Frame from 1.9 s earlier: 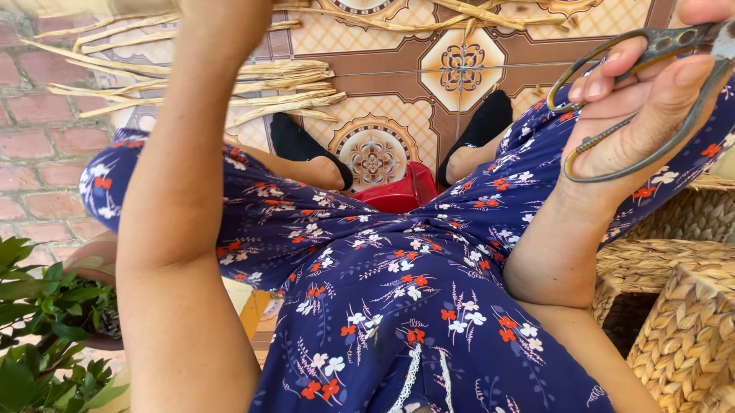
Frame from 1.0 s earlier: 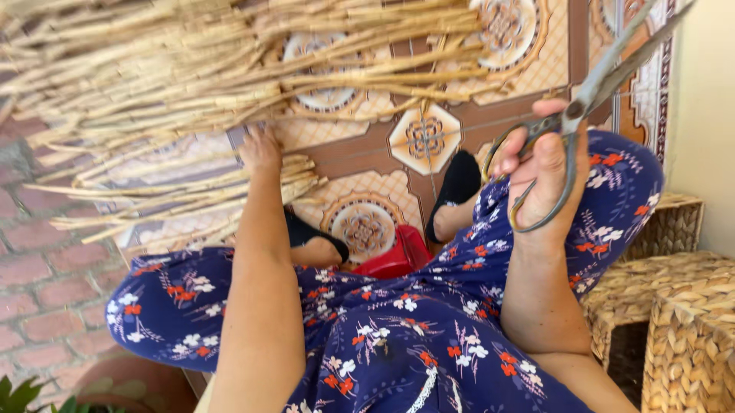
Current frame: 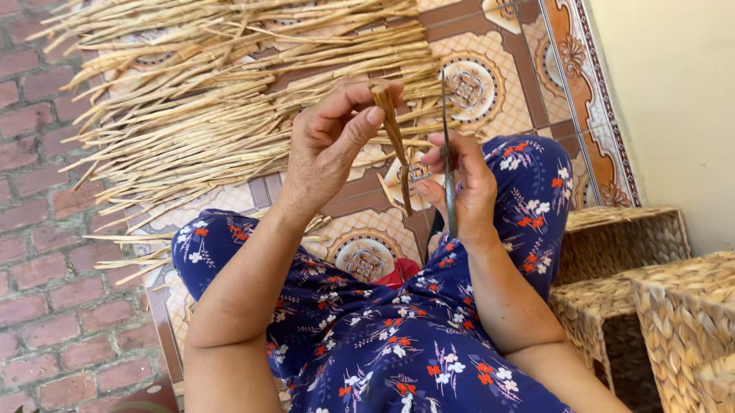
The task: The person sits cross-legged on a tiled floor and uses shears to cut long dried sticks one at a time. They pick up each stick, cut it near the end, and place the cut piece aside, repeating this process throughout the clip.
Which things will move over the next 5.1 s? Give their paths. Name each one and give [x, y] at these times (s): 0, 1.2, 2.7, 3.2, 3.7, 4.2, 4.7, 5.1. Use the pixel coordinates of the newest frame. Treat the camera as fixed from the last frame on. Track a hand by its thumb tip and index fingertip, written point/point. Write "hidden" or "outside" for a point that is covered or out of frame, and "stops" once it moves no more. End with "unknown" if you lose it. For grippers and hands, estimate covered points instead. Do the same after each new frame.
metal shears: [448, 161] [463, 154] [502, 156] [539, 135] [532, 140] [509, 124] [493, 115] [462, 113]
dried stick: [394, 135] [431, 151] [480, 148] hidden hidden hidden hidden hidden
dried stick: hidden hidden hidden hidden hidden hidden [390, 144] [409, 96]
left hand: [379, 112]/[390, 85] [435, 143]/[433, 123] [479, 146]/[484, 130] unknown
right hand: [414, 182]/[437, 137] [422, 185]/[450, 146] [459, 176]/[494, 144] [525, 150]/[530, 127] [511, 148]/[520, 141] [487, 101]/[493, 113] [476, 94]/[478, 93] [443, 116]/[457, 86]

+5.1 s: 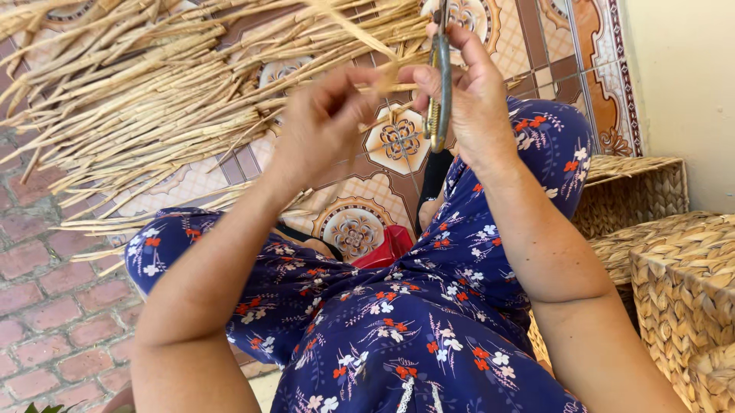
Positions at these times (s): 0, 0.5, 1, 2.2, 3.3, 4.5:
metal shears: [441, 63] [415, 88] [445, 88] [404, 114] [435, 128] [526, 71]
dried stick: [373, 48] [373, 45] [350, 94] [367, 120] [412, 144] hidden
left hand: [375, 99]/[381, 83] [305, 35]/outside [331, 65]/[341, 37] [368, 111]/[355, 90] [409, 127]/[406, 117] unknown
right hand: [417, 71]/[434, 27] [386, 137]/[400, 80] [412, 145]/[433, 68] [374, 162]/[405, 91] [395, 173]/[446, 109] [498, 115]/[514, 77]

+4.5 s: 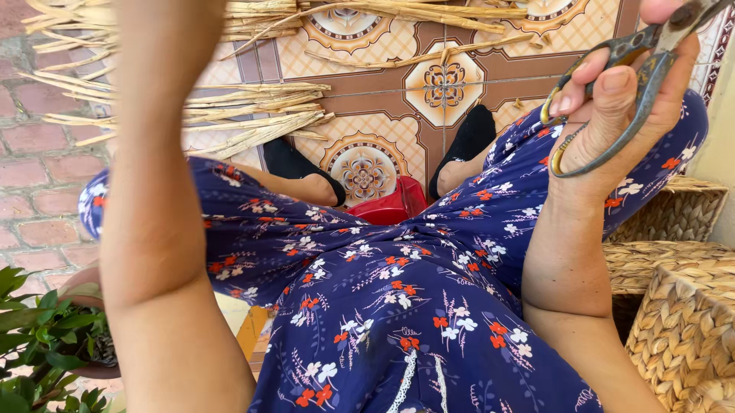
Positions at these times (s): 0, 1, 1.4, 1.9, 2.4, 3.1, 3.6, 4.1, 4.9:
metal shears: [672, 32] [634, 4] [604, 22] [562, 26] [441, 97] [521, 51] [523, 64] [522, 67] [546, 73]
dried stick: [423, 57] [438, 77] [470, 82] [493, 20] outside [491, 13] [523, 35] [516, 55] [535, 62]
right hand: [615, 78]/[645, 37] [591, 33]/outside [560, 33]/outside [498, 63]/[549, 5] [424, 119]/[435, 74] [462, 100]/[535, 24] [460, 102]/[547, 32] [460, 103]/[545, 37] [483, 105]/[566, 55]

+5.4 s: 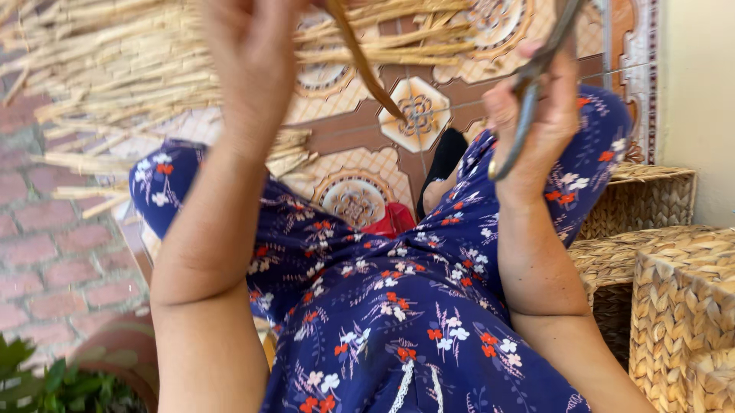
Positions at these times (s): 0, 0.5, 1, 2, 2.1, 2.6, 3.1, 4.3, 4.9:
metal shears: [534, 71] [546, 55] [550, 49] [485, 56] [475, 50] [374, 154] [395, 117] [460, 99] [489, 100]
dried stick: hidden [306, 59] [306, 59] [444, 48] [460, 57] [340, 35] [324, 6] [440, 105] [460, 118]
left hand: outside [220, 66]/[213, 70] [302, 101]/[294, 79] [415, 85]/[409, 90] [425, 146]/[414, 141] outside outside [434, 94]/[432, 86] [472, 89]/[474, 74]
right hand: [485, 91]/[529, 51] [507, 83]/[530, 57] [513, 80]/[533, 53] [454, 74]/[468, 45] [439, 82]/[461, 46] [365, 179]/[359, 142] [378, 161]/[396, 99] [412, 138]/[472, 77] [445, 136]/[498, 85]

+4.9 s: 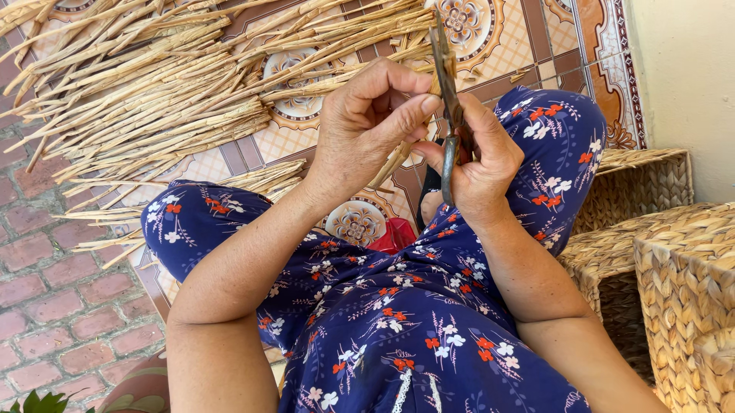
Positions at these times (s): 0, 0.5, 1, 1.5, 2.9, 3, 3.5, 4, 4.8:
metal shears: [451, 112] [481, 88] [484, 64] [479, 60] [435, 88] [429, 95] [420, 113] [419, 119] [436, 103]
dried stick: [413, 135] [213, 191] [38, 239] hidden hidden hidden hidden hidden hidden
dried stick: hidden hidden hidden hidden hidden outside [368, 94] [375, 106] [404, 102]
right hand: [417, 151]/[457, 97] [446, 109]/[471, 74] [461, 100]/[472, 74] [460, 94]/[470, 67] [406, 114]/[422, 77] [396, 127]/[414, 81] [388, 153]/[416, 88] [389, 155]/[407, 97] [394, 133]/[423, 83]

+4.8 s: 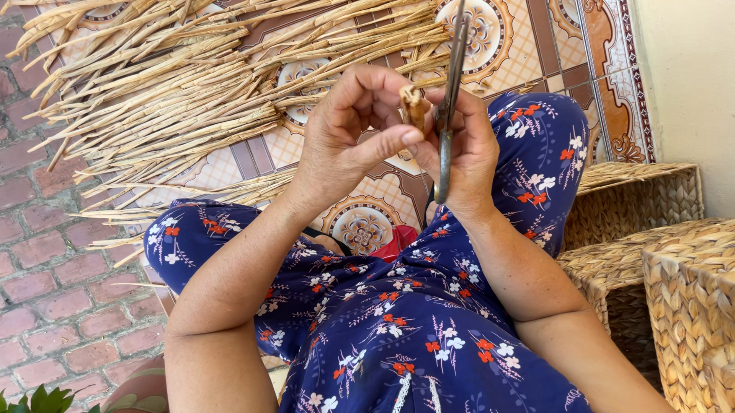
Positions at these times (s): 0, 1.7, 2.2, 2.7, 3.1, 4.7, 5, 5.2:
metal shears: [446, 115] [479, 127] [534, 95] [513, 75] [500, 70] [468, 94] [443, 129] [429, 123]
dried stick: [416, 112] [453, 128] [454, 120] hidden hidden hidden hidden hidden
left hand: [408, 127]/[403, 94] [454, 116]/[457, 94] [463, 94]/[464, 79] unknown
right hand: [404, 143]/[434, 95] [435, 154]/[479, 104] [501, 122]/[517, 86] [497, 107]/[498, 81] [490, 104]/[487, 84] [440, 132]/[451, 90] [409, 159]/[441, 99] [395, 167]/[430, 104]

